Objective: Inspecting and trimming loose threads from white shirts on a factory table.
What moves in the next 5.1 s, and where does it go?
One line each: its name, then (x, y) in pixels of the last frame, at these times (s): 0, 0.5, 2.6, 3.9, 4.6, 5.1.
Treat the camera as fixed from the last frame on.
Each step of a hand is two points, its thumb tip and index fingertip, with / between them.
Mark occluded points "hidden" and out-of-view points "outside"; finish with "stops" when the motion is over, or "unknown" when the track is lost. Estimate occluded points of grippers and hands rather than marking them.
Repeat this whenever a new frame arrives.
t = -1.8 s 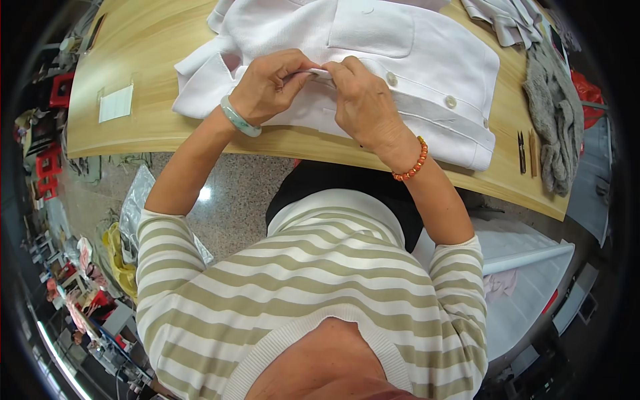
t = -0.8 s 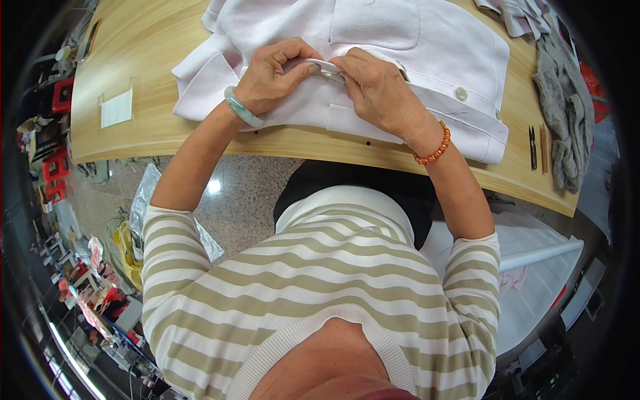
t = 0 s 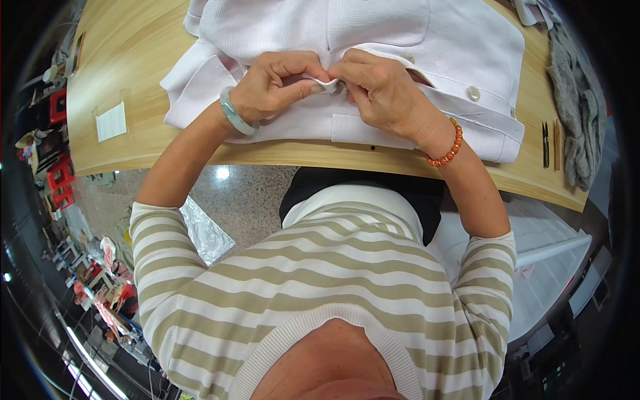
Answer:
white buttoned shirt: (350, 55) (352, 57) (394, 58) (377, 57) (390, 64) (402, 76)
pointed wooden tool: (557, 144) (557, 144) (557, 144) (557, 144) (557, 144) (556, 158)
left hand: (315, 86)/(323, 83) (304, 74)/(302, 68) (390, 78)/(383, 68) (383, 75)/(395, 70) (378, 77)/(380, 74) (373, 93)/(368, 92)
right hand: (350, 77)/(331, 71) (390, 94)/(387, 84) (396, 119)/(397, 107) (409, 95)/(403, 79) (414, 88)/(403, 71) (543, 113)/(547, 105)

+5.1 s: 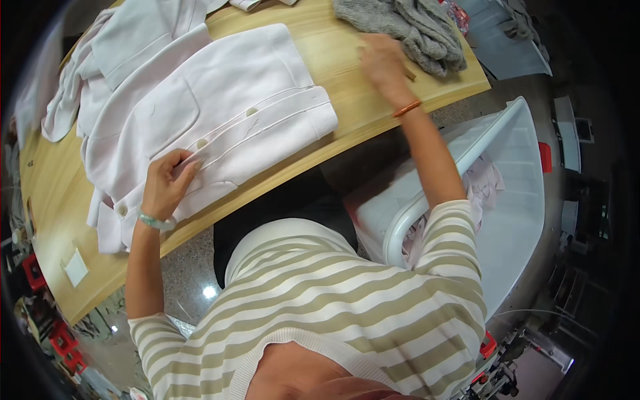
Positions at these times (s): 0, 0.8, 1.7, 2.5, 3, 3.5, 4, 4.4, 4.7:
white buttoned shirt: (205, 135) (185, 145) (180, 148) (186, 151) (184, 143) (184, 139) (169, 145) (173, 149) (175, 154)
pointed wooden tool: (405, 70) (223, 159) (223, 168) (202, 173) (205, 163) (194, 170) (220, 162) (207, 167) (208, 158)
left hand: (192, 161)/(192, 162) (199, 148)/(204, 145) (195, 150)/(196, 145) (195, 141)/(208, 145) (195, 133)/(212, 140) (184, 137)/(209, 130) (198, 121)/(222, 135) (203, 125)/(222, 125) (201, 128)/(215, 128)
right hand: (355, 51)/(355, 41) (251, 159)/(239, 144) (226, 174)/(229, 178) (203, 170)/(215, 175) (214, 170)/(220, 171) (207, 162)/(216, 182) (228, 169)/(238, 167) (222, 159)/(233, 179) (223, 162)/(231, 166)

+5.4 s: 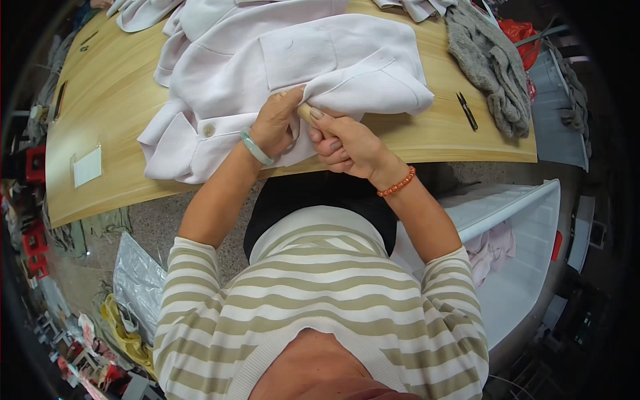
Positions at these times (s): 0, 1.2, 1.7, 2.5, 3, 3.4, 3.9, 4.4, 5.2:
white buttoned shirt: (290, 88) (327, 82) (331, 89) (323, 90) (317, 87) (309, 88) (319, 84) (327, 87) (339, 87)
pointed wooden tool: (310, 115) (397, 114) (397, 112) (380, 115) (376, 107) (374, 99) (421, 94) (446, 117) (443, 118)
left hand: (305, 87)/(324, 94) (367, 92)/(371, 88) (384, 105)/(391, 89) (378, 87)/(383, 99) (370, 78)/(372, 93) (362, 76)/(365, 87) (405, 75)/(394, 70) (418, 104)/(416, 85) (429, 115)/(436, 110)
right hand: (317, 114)/(327, 139) (403, 131)/(415, 134) (402, 116)/(391, 133) (383, 106)/(378, 133) (382, 100)/(371, 120) (382, 93)/(375, 115) (433, 107)/(431, 115) (454, 124)/(453, 133) (443, 127)/(452, 132)

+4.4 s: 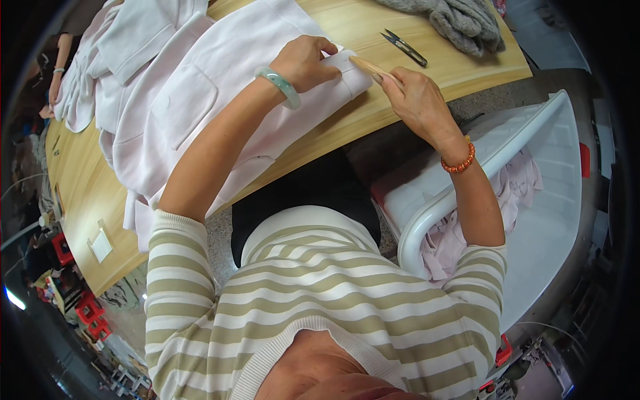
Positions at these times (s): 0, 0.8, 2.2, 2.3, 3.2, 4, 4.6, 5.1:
white buttoned shirt: (230, 110) (229, 112) (232, 114) (233, 113) (206, 125) (215, 120) (220, 113) (223, 113)
pointed wooden tool: (372, 71) (368, 75) (370, 88) (367, 89) (341, 89) (317, 79) (331, 81) (389, 16)
left hand: (334, 72)/(327, 51) (348, 80)/(356, 69) (335, 77)/(349, 66) (336, 75)/(345, 63) (320, 55)/(349, 69) (294, 47)/(330, 63) (291, 42)/(330, 54) (256, 107)/(254, 85)
right hand: (382, 76)/(392, 85) (371, 86)/(387, 86) (377, 87)/(367, 108) (375, 85)/(359, 108) (344, 93)/(356, 100) (330, 84)/(341, 97) (353, 84)/(362, 112) (398, 27)/(401, 13)

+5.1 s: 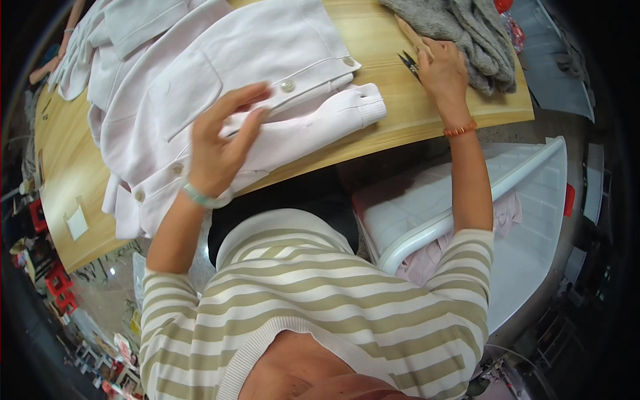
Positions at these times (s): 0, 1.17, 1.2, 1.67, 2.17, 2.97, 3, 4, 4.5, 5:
white buttoned shirt: (225, 110) (196, 139) (195, 139) (198, 135) (210, 129) (222, 124) (222, 123) (210, 128) (213, 124) (214, 123)
left hand: (261, 109)/(263, 85) (243, 150)/(236, 127) (244, 151)/(238, 129) (231, 142)/(233, 131) (238, 108)/(233, 99) (232, 108)/(230, 107) (230, 108)/(228, 106) (225, 121)/(229, 114) (229, 114)/(231, 109) (229, 113)/(231, 107)
right hand: (420, 51)/(427, 38) (256, 138)/(252, 130) (255, 140)/(250, 133) (257, 137)/(252, 132) (253, 132)/(248, 124) (240, 123)/(236, 114) (239, 122)/(237, 114) (250, 122)/(241, 112) (259, 115)/(244, 103) (260, 117)/(251, 110)

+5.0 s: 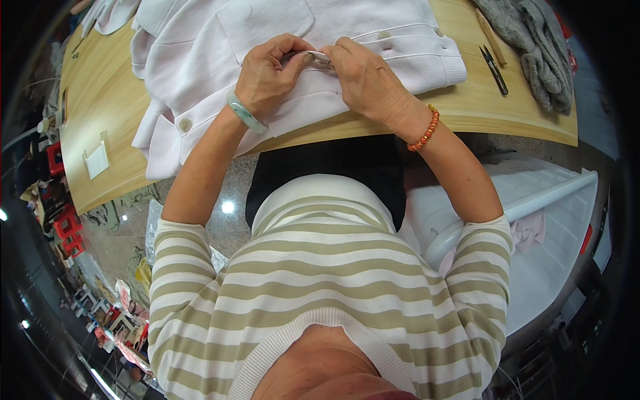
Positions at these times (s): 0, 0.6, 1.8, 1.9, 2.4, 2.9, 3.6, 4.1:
white buttoned shirt: (294, 60) (293, 64) (294, 75) (294, 73) (291, 73) (289, 73) (296, 70) (295, 70)
left hand: (306, 57)/(309, 52) (300, 71)/(304, 70) (298, 84)/(303, 82) (299, 82)/(304, 81) (301, 78)/(301, 70) (301, 88)/(308, 82) (303, 82)/(304, 77) (303, 82)/(305, 78)
right hand: (340, 68)/(331, 59) (337, 80)/(319, 66) (319, 95)/(315, 84) (317, 96)/(316, 83) (319, 93)/(324, 84) (321, 94)/(317, 81) (326, 90)/(318, 77) (331, 94)/(319, 80)

